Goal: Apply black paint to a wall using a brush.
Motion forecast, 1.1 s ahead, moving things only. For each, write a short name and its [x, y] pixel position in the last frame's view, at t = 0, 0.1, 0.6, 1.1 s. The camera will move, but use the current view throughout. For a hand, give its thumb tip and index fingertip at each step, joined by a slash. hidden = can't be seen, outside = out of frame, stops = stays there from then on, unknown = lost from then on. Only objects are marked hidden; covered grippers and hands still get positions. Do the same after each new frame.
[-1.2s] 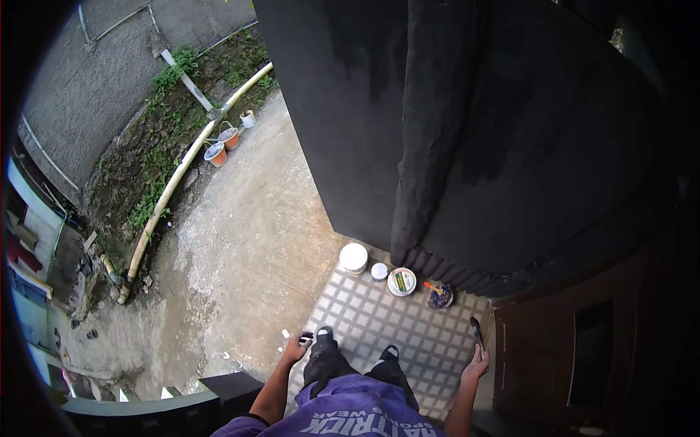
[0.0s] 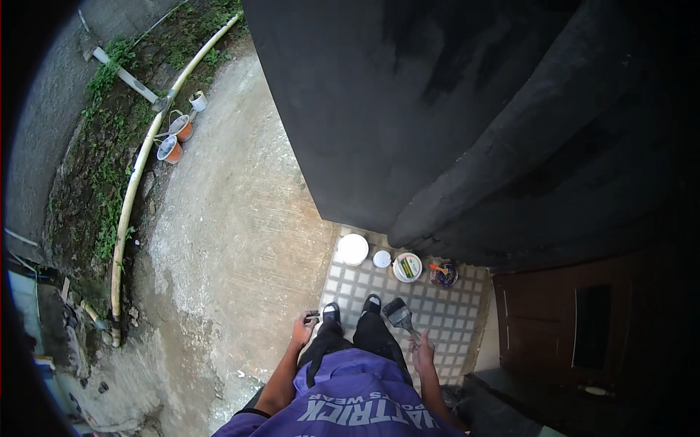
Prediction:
wide paintbrush with black bristles: [400, 316] [398, 305] [392, 291] [347, 283]
left hand: [315, 320]/[315, 313] [313, 318]/[312, 311] [294, 211]/[298, 198] [320, 148]/[338, 126]
right hand: [427, 331]/[414, 334] [425, 317]/[414, 320] [392, 310]/[390, 308] [341, 297]/[343, 296]

